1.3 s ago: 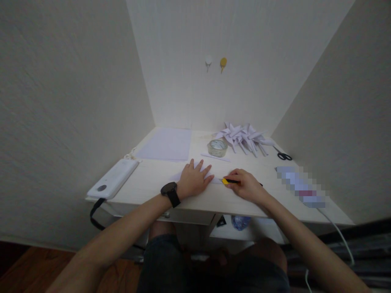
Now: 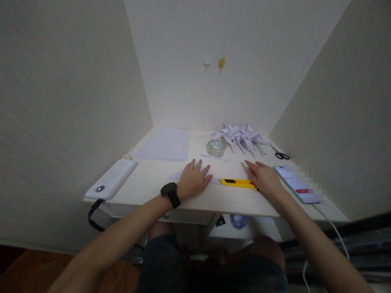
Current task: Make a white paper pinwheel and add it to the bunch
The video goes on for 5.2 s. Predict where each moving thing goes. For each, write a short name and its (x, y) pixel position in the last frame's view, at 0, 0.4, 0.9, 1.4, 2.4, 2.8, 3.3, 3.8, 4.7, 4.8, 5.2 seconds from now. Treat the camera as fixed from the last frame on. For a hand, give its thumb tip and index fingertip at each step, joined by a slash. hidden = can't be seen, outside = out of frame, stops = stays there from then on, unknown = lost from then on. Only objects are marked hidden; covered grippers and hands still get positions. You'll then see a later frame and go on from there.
yellow utility knife: (237, 183) (237, 183) (238, 184) (238, 185) (237, 184) (234, 182) (232, 177) (234, 177) (248, 178) (249, 179) (252, 180)
left hand: (211, 176)/(209, 166) (210, 176)/(209, 164) (209, 182)/(215, 173) (209, 183)/(215, 173) (203, 178)/(205, 167) (203, 178)/(205, 167) (203, 179)/(205, 167) (206, 181)/(205, 167) (206, 183)/(202, 161) (204, 186)/(199, 160) (201, 188)/(199, 164)
right hand: (248, 170)/(243, 163) (242, 171)/(237, 165) (228, 184)/(223, 180) (224, 185)/(220, 182) (217, 184)/(222, 183) (224, 184)/(219, 182) (225, 181)/(219, 180) (226, 181)/(221, 180) (243, 182)/(238, 180) (244, 181)/(239, 178) (244, 179)/(239, 176)

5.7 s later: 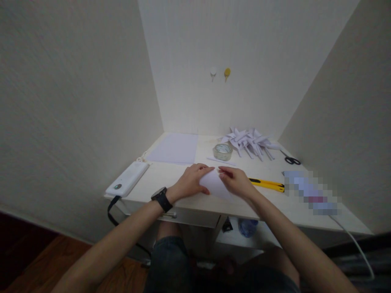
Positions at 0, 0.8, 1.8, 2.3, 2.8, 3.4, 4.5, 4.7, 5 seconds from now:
yellow utility knife: (259, 183) (259, 183) (259, 183) (259, 183) (259, 183) (259, 183) (255, 184) (253, 187) (252, 188)
folded white paper triangle: (213, 182) (222, 185) (220, 180) (212, 183) stops
left hand: (209, 192)/(214, 168) (217, 180)/(217, 179) (203, 184)/(197, 182) (197, 180)/(196, 177) (213, 207)/(215, 188) (186, 201)/(191, 186) (219, 189)/(224, 177) stops
right hand: (222, 174)/(218, 170) (229, 174)/(222, 175) (237, 187)/(242, 183) (222, 208)/(215, 192) (230, 216)/(222, 195) (247, 218)/(238, 197) (250, 187)/(246, 183) (248, 189)/(243, 185) (246, 192)/(241, 186)

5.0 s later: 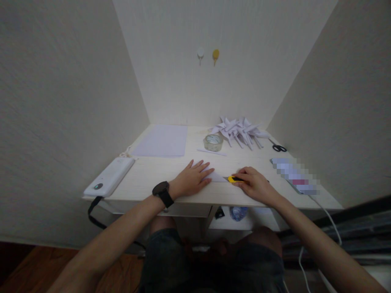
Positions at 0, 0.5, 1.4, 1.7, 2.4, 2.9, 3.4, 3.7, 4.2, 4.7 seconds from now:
right hand: (236, 182)/(231, 177) (232, 184)/(228, 179) (233, 183)/(228, 179) (232, 182)/(227, 177) (232, 180)/(227, 176) (235, 179)/(229, 176) (234, 179)/(228, 176) (240, 178)/(234, 175) (244, 178)/(239, 175) (247, 178)/(241, 175)

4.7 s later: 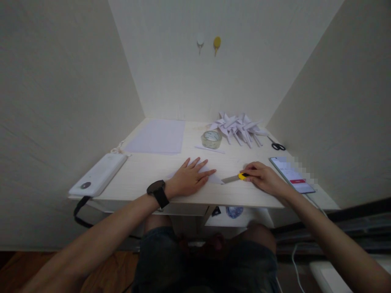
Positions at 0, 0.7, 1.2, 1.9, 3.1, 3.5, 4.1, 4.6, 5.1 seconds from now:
yellow utility knife: (247, 175) (249, 174) (253, 173) (233, 172) (240, 176) stops
folded white paper triangle: (199, 175) (199, 173) (196, 158) (195, 158) (198, 167) (198, 167) stops
left hand: (207, 178)/(216, 171) (200, 181)/(203, 171) (191, 162)/(191, 166) (192, 164)/(189, 162) (212, 173)/(213, 161) (213, 174)/(214, 162) (207, 171)/(210, 160) stops
right hand: (246, 177)/(239, 174) (248, 176)/(241, 172) (249, 174)/(245, 169) (229, 174)/(226, 170) (232, 177)/(228, 174) (229, 179)/(225, 172) (225, 184)/(218, 175) (227, 184)/(219, 178) (230, 178)/(225, 173)

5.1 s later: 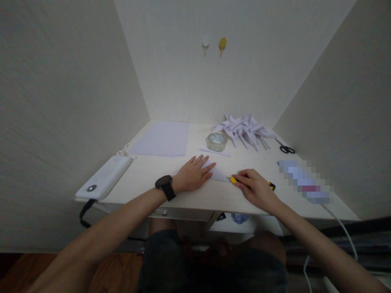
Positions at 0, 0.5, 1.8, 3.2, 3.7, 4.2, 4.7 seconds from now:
yellow utility knife: (247, 181) (245, 179) (248, 175) (247, 160) (271, 166) stops
folded white paper triangle: (205, 173) (205, 173) (205, 173) (210, 179) (214, 172) (214, 174) (215, 170)
left hand: (212, 175)/(215, 164) (211, 174)/(215, 164) (211, 174)/(215, 164) (227, 183)/(221, 189) (219, 176)/(218, 172) (215, 178)/(213, 180) (215, 171)/(215, 172)
right hand: (237, 182)/(231, 177) (237, 179)/(230, 176) (244, 177)/(238, 174) (254, 175)/(247, 172) (260, 159)/(259, 160) stops

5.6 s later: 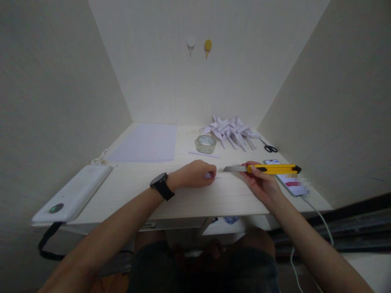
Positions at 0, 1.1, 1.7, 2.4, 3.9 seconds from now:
folded white paper triangle: (206, 173) (196, 173) (201, 169) (199, 169) (197, 179)
left hand: (211, 179)/(213, 180) (212, 167)/(214, 168) (208, 181)/(207, 171) (204, 184)/(207, 177) (213, 183)/(204, 181)

